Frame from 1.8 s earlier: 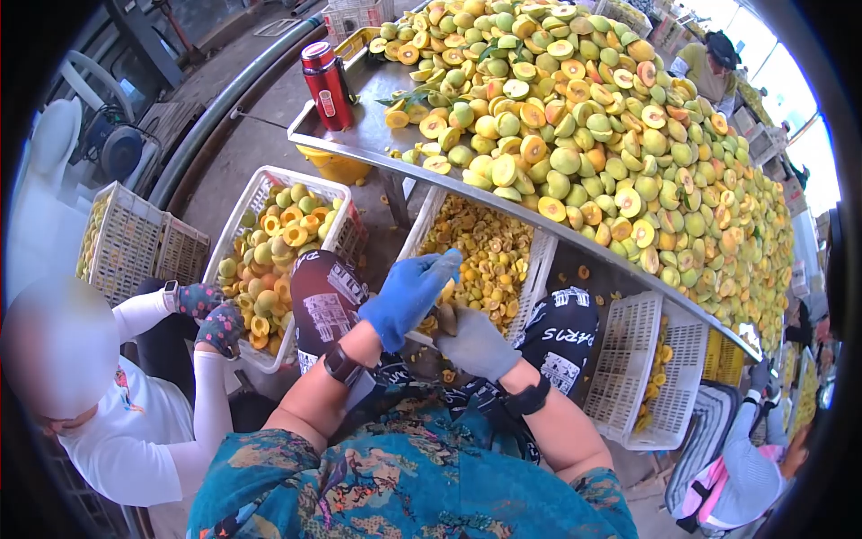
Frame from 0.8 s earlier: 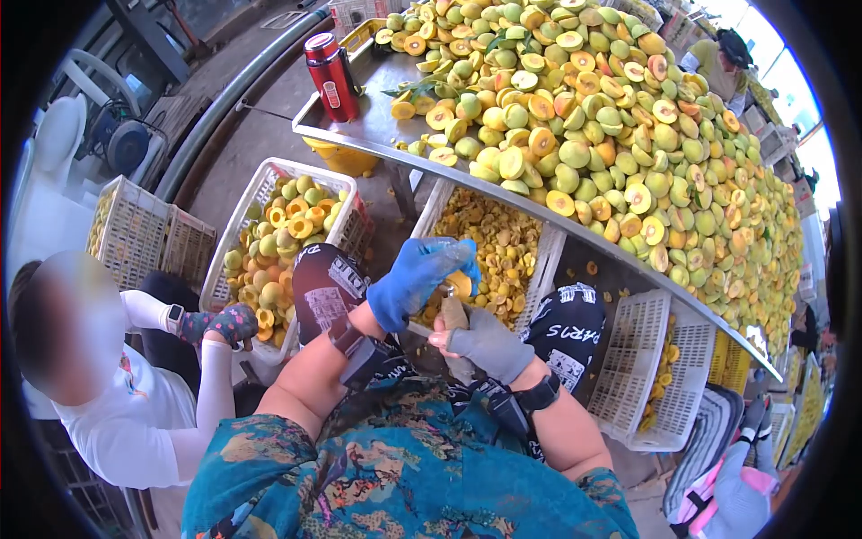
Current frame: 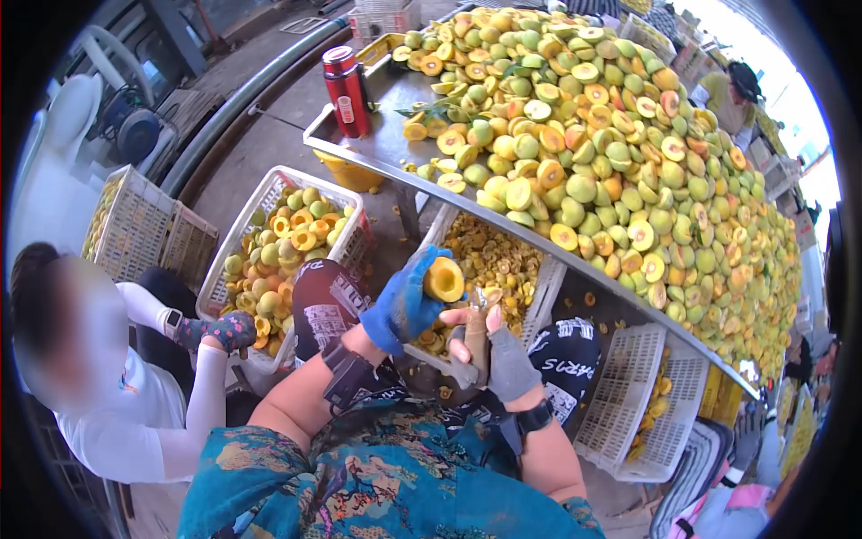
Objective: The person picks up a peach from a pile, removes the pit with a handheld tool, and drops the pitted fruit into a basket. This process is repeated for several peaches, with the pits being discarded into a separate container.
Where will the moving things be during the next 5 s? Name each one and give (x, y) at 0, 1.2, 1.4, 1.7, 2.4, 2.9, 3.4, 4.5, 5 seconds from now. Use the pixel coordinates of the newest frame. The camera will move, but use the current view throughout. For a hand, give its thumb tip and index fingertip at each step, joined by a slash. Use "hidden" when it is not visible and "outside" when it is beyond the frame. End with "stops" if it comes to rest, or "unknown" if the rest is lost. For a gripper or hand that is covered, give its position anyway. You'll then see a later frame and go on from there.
wooden-handled pitting tool: (477, 331) (465, 310) (458, 302) (467, 305) (448, 297) (419, 326) (424, 334) (442, 333) (491, 309)
peach half: (475, 174) (475, 174) (475, 174) (466, 189) (425, 251) (411, 297) (417, 304) (448, 306) hidden
left hand: (443, 276)/(449, 259) (278, 224)/(261, 206) (410, 191)/(412, 169) (481, 177)/(486, 167) (397, 223)/(433, 215) (397, 296)/(417, 275) (404, 300)/(420, 288) (446, 264)/(466, 299) (344, 232)/(337, 223)
right hand: (494, 309)/(446, 325) (460, 307)/(469, 307) (454, 308)/(463, 308) (458, 310)/(472, 301) (435, 307)/(447, 300) (396, 333)/(412, 320) (407, 347)/(413, 330) (429, 347)/(423, 359) (497, 302)/(478, 315)

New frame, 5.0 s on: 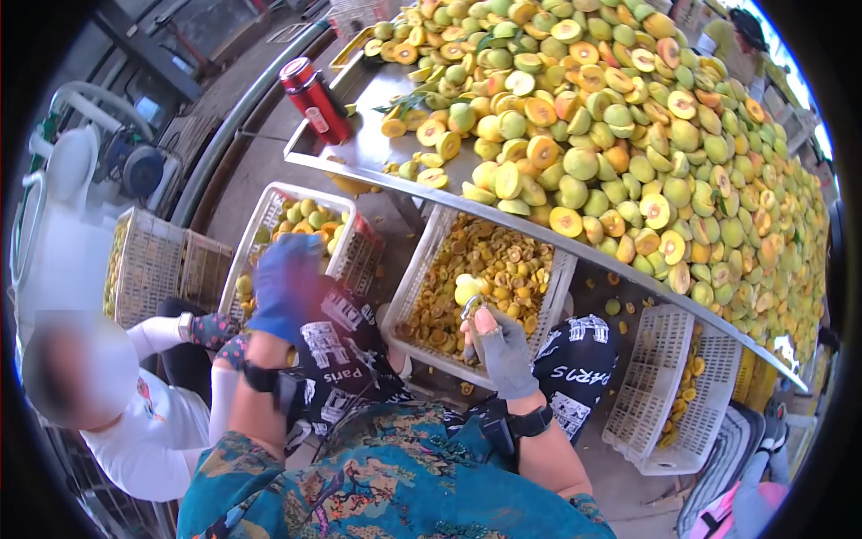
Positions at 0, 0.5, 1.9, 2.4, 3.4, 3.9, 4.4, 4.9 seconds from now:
wooden-handled pitting tool: (474, 321) (490, 302) (399, 352) (408, 362) (409, 319) (412, 309) (360, 355) (347, 382)
peach half: (508, 181) hidden (401, 315) (411, 318) (393, 313) (376, 319) (346, 323) (345, 347)
left hand: (317, 254)/(312, 244) (502, 180)/(536, 169) (382, 291)/(409, 300) (381, 288)/(422, 296) (368, 290)/(380, 288) (358, 303)/(360, 300) (307, 313)/(336, 298) (308, 330)/(340, 328)
right hand: (478, 314)/(463, 326) (497, 293)/(476, 309) (383, 364)/(397, 355) (413, 352)/(404, 385) (403, 333)/(412, 303) (414, 318)/(427, 294) (343, 365)/(365, 361) (334, 381)/(351, 397)

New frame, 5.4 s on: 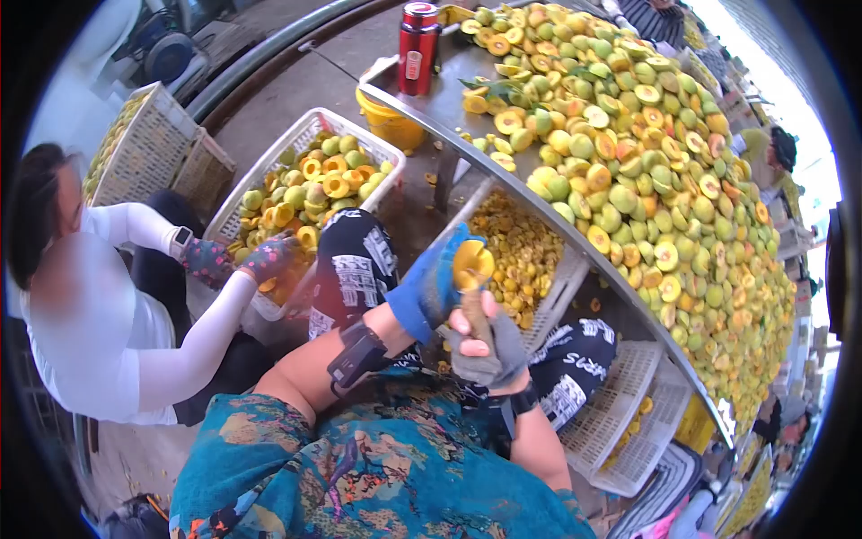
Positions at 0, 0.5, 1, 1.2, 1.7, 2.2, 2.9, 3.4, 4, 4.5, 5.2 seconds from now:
wooden-handled pitting tool: (474, 310) (532, 285) (526, 267) (528, 271) (508, 275) (487, 306) (500, 324) (523, 287) (504, 292) (490, 297) (526, 284)
peach half: (502, 162) (502, 162) (523, 165) (531, 167) (513, 243) (495, 272) (509, 296) (504, 257) (495, 264) (483, 263) hidden
left hand: (460, 239)/(477, 244) (299, 128)/(294, 126) (515, 164)/(501, 153) (530, 177)/(530, 154) (496, 208)/(519, 222) (475, 240)/(502, 248) (522, 257)/(523, 299) (499, 232)/(518, 230) (494, 229)/(506, 244) (478, 221)/(489, 244) (398, 172)/(394, 164)
right hand: (495, 291)/(468, 326) (544, 270)/(519, 265) (525, 271)/(517, 274) (518, 277)/(519, 275) (491, 283)/(512, 268) (473, 315)/(488, 294) (489, 340)/(483, 356) (520, 294)/(504, 291) (492, 300)/(517, 279) (478, 304)/(500, 285) (517, 296)/(519, 276)

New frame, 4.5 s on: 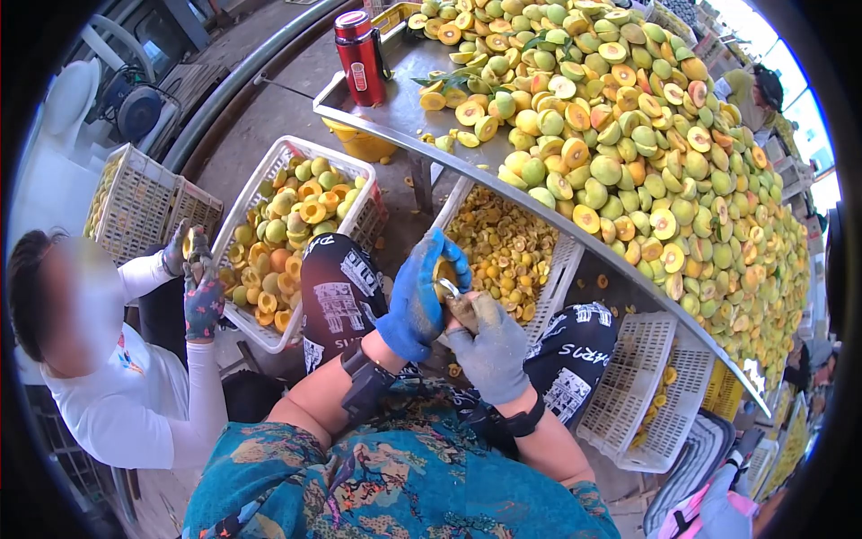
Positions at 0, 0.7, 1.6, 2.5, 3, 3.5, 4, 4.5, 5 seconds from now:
wooden-handled pitting tool: (461, 309) (501, 287) (517, 269) (460, 328) (480, 319) (480, 279) (443, 308) (464, 303) (423, 320)
peach half: hidden hidden (480, 144) (444, 305) (468, 266) (454, 256) (431, 290) (398, 250) (399, 284)
left hand: (432, 234)/(450, 255) (350, 196)/(346, 188) (494, 145)/(493, 130) (439, 267)/(467, 283) (445, 223)/(482, 239) (474, 258)/(470, 240) (450, 261)/(453, 282) (399, 228)/(423, 224) (416, 290)/(417, 255)
right hand: (449, 318)/(469, 295) (491, 303)/(493, 280) (512, 281)/(510, 272) (438, 340)/(454, 319) (499, 311)/(472, 339) (483, 280)/(472, 289) (430, 317)/(455, 316) (454, 327)/(474, 308) (420, 330)/(434, 308)

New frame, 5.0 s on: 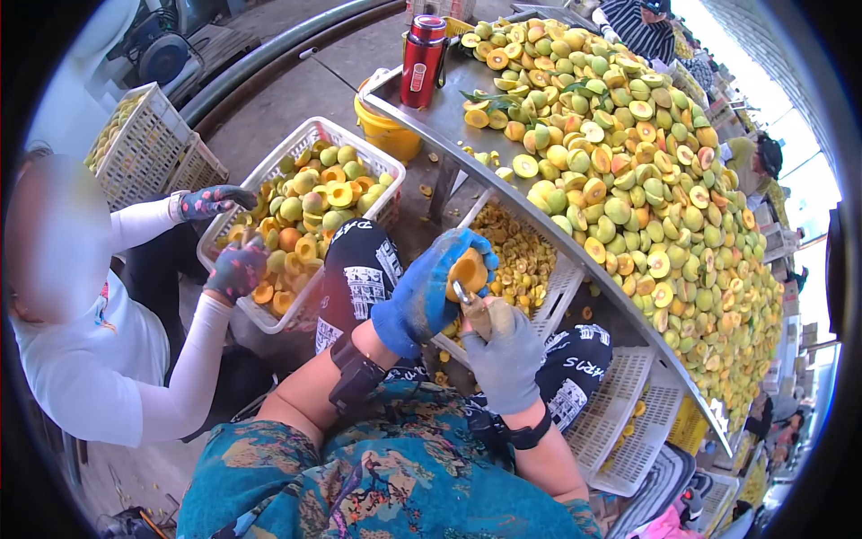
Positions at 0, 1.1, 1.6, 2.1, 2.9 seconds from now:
wooden-handled pitting tool: (474, 311) (570, 287) (545, 290) (534, 286) (489, 327)
peach half: hidden hidden hidden (521, 231) (502, 291)
left hand: (485, 280)/(485, 249) (476, 171)/(469, 158) (556, 201)/(564, 196) (523, 234)/(533, 222) (488, 264)/(508, 264)
right hand: (467, 321)/(488, 301) (566, 284)/(553, 294) (536, 291)/(538, 289) (523, 297)/(536, 281) (475, 335)/(481, 318)

